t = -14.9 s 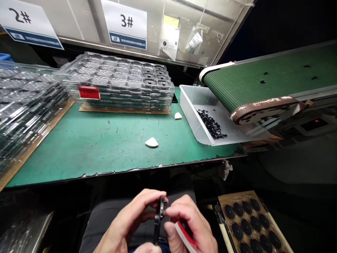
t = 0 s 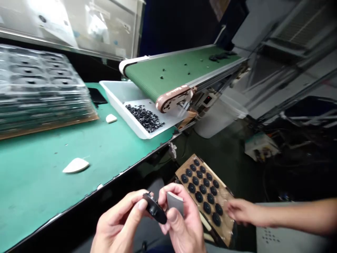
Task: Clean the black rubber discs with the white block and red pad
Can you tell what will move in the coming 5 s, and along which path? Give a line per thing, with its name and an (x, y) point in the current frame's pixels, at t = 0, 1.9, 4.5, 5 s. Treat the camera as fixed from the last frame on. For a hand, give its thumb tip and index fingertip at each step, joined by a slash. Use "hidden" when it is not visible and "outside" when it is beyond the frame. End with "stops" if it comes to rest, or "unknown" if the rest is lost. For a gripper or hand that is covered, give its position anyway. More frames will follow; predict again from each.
black rubber disc: (155, 208) outside hidden hidden
red and grey pad: (175, 204) outside hidden outside
left hand: (146, 201)/(151, 195) outside unknown
right hand: (168, 211)/(159, 196) outside unknown

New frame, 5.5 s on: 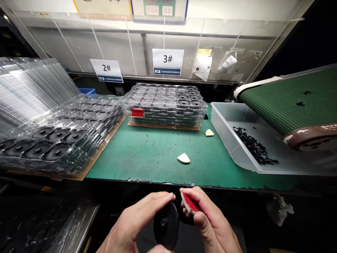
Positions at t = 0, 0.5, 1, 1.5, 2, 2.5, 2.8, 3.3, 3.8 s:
black rubber disc: (166, 225) (164, 218) (168, 218) (168, 218) (168, 220) (170, 221) (171, 220) (174, 222) (176, 226)
red and grey pad: (190, 204) (189, 210) (194, 211) (190, 213) (185, 215) (184, 212) (186, 214) (187, 214) (187, 209)
left hand: (163, 247)/(170, 198) (162, 236)/(170, 193) (173, 239)/(174, 195) (172, 239)/(175, 195) (172, 239)/(176, 197) (175, 242)/(177, 200) (176, 240)/(178, 199) (179, 243)/(184, 201) outside/(188, 204)
right hand: (198, 215)/(181, 192) (190, 225)/(181, 198) (191, 225)/(187, 199) (188, 231)/(186, 203) (186, 233)/(184, 208) (188, 231)/(186, 208) (190, 232)/(187, 208) (191, 232)/(187, 209) (192, 228)/(188, 208)

